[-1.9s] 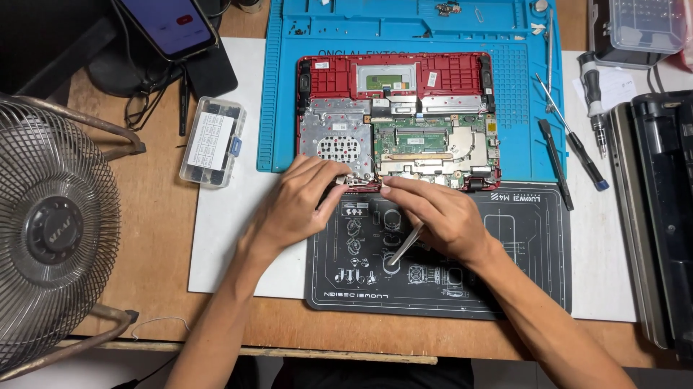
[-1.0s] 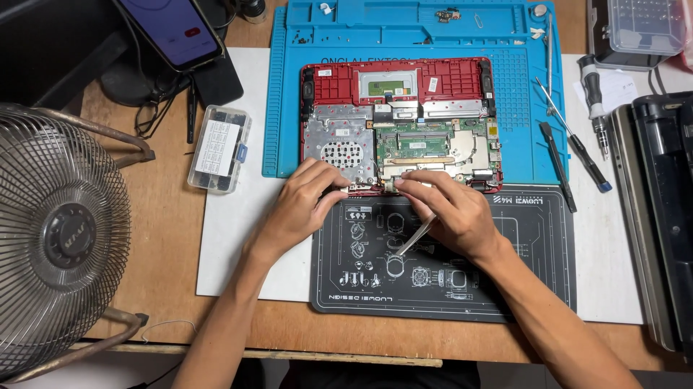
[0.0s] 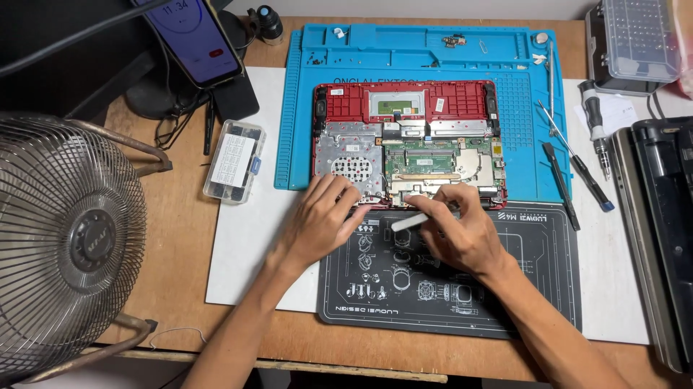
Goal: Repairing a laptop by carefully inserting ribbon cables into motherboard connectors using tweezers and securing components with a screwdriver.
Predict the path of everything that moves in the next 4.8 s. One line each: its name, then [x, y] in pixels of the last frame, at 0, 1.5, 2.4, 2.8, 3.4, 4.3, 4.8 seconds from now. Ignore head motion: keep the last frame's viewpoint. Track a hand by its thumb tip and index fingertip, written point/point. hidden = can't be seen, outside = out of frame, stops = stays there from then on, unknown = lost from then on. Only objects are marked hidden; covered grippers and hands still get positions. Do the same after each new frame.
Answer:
metal tweezers: [418, 219] [410, 232] [399, 234] [395, 233] [393, 230] stops
left hand: [367, 206]/[357, 203] [386, 193]/[386, 192] [389, 190]/[380, 191] [388, 184]/[385, 187] [386, 187]/[389, 188] [384, 178]/[394, 173] [374, 175]/[384, 188]
right hand: [423, 215]/[414, 205] [410, 208]/[404, 203] [401, 217]/[390, 204] [399, 217]/[390, 203] [398, 218]/[389, 203] [402, 222]/[389, 201] [400, 223]/[389, 202]

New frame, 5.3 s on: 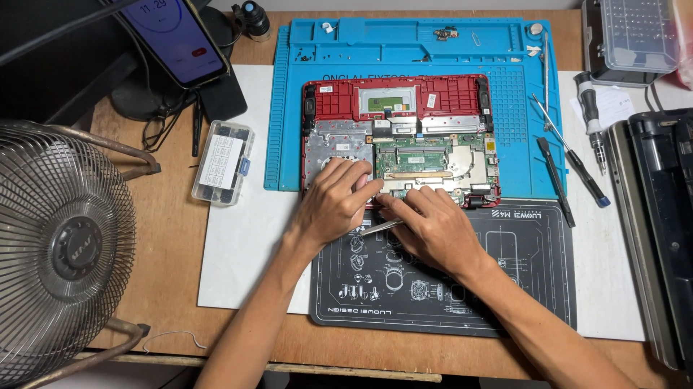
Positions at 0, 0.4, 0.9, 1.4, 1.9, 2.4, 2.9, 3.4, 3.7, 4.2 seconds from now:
left hand: [364, 176]/[375, 189] [364, 178]/[376, 190] [360, 176]/[377, 189] [362, 177]/[386, 182] [357, 177]/[379, 183] [359, 177]/[383, 181] stops

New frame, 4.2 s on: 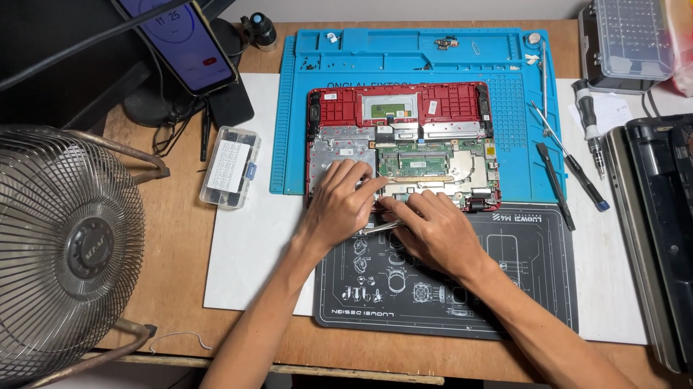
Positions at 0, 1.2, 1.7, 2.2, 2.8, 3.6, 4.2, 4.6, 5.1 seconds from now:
metal tweezers: [386, 226] [384, 227] [385, 226] [382, 227] [383, 226] [386, 228] [532, 146] [532, 156] [528, 160]
left hand: [365, 184]/[385, 182] [365, 184]/[386, 182] [369, 186]/[384, 185] [367, 185]/[383, 185] [366, 182]/[386, 183] [359, 177]/[382, 169] [369, 184]/[393, 178] [346, 166]/[363, 164] [339, 162]/[356, 161]
right hand: [397, 225]/[386, 204] [398, 225]/[385, 204] [397, 225]/[385, 204] [397, 222]/[385, 204] [397, 221]/[384, 203] [391, 226]/[385, 204] [521, 157]/[523, 135] [525, 158]/[527, 148] [512, 157]/[517, 145]

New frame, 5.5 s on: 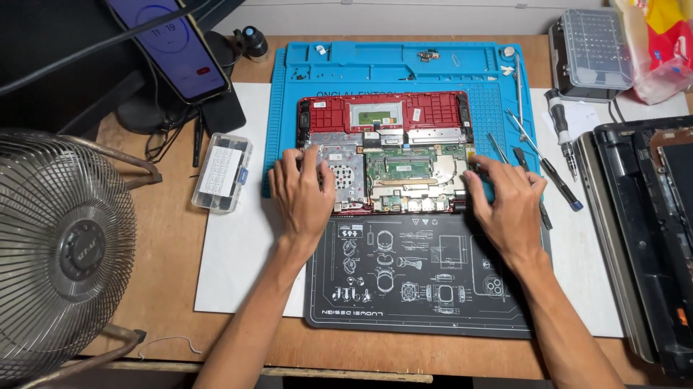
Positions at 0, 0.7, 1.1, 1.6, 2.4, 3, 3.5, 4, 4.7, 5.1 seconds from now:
black screwdriver with blue cap: [545, 163] [545, 163] [545, 163] [545, 163] [541, 159] [539, 151] [537, 151] [549, 156] [544, 163] [420, 193]
left hand: [319, 164]/[318, 154] [289, 156]/[301, 142] [300, 157]/[311, 145] [304, 155]/[315, 147] [305, 155]/[318, 150] [307, 156]/[316, 150] [307, 156]/[315, 152] [307, 157]/[314, 154] [305, 156]/[313, 150] [326, 159]/[334, 143]
right hand: [465, 174]/[471, 160] [476, 170]/[472, 160] [470, 172]/[470, 162] [553, 168]/[562, 149] [535, 161]/[542, 149] [524, 136]/[529, 129] [524, 136]/[534, 135] [531, 135]/[538, 135] [528, 151]/[528, 134] [412, 193]/[407, 183]

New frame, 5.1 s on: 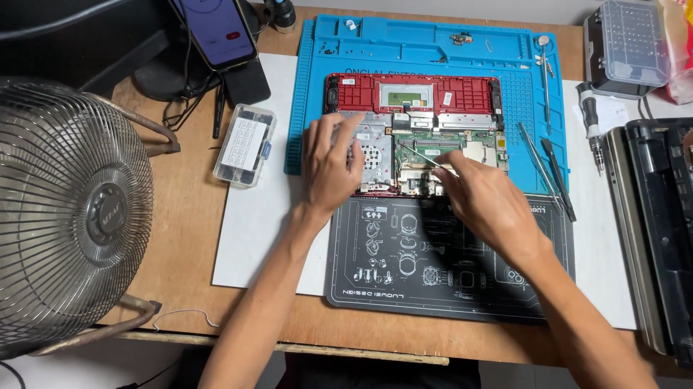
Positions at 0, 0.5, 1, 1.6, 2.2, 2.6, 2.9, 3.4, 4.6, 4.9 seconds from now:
black screwdriver with blue cap: [458, 176] [430, 167] [412, 146] [394, 76] [370, 48] [382, 44] [404, 53] [452, 144] [457, 153] [459, 152]
left hand: [355, 137]/[365, 121] [373, 144]/[374, 130] [330, 128]/[342, 115] [337, 127]/[336, 109] [336, 127]/[336, 111] [336, 127]/[336, 111] [336, 127]/[336, 111] [350, 133]/[357, 121] [373, 153]/[369, 155] [371, 152]/[367, 155]
right hand: [444, 176]/[438, 167] [419, 167]/[413, 171] [434, 163]/[431, 145] [413, 83]/[406, 69] [386, 53]/[378, 42] [402, 47]/[402, 37] [431, 57]/[432, 44] [486, 144]/[480, 133] [493, 152]/[487, 142] [498, 151]/[491, 141]

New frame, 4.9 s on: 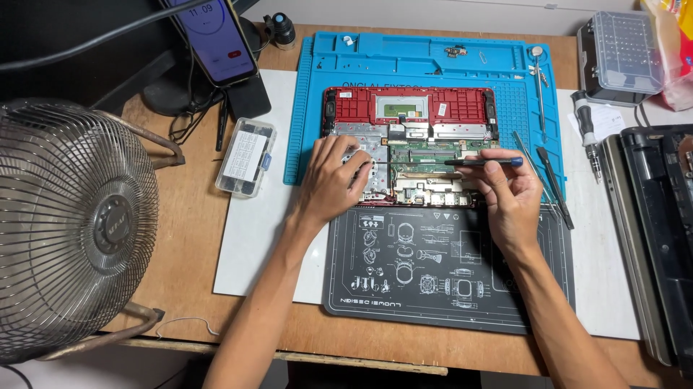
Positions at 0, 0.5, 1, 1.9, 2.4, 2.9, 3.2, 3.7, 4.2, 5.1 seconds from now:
left hand: [368, 162]/[364, 166] [366, 163]/[364, 165] [367, 162]/[364, 165] [371, 158]/[371, 161] [363, 153]/[374, 148] [374, 160]/[376, 156] [374, 159]/[375, 156] [372, 156]/[373, 157] [372, 156]/[371, 147] [373, 162]/[373, 157]

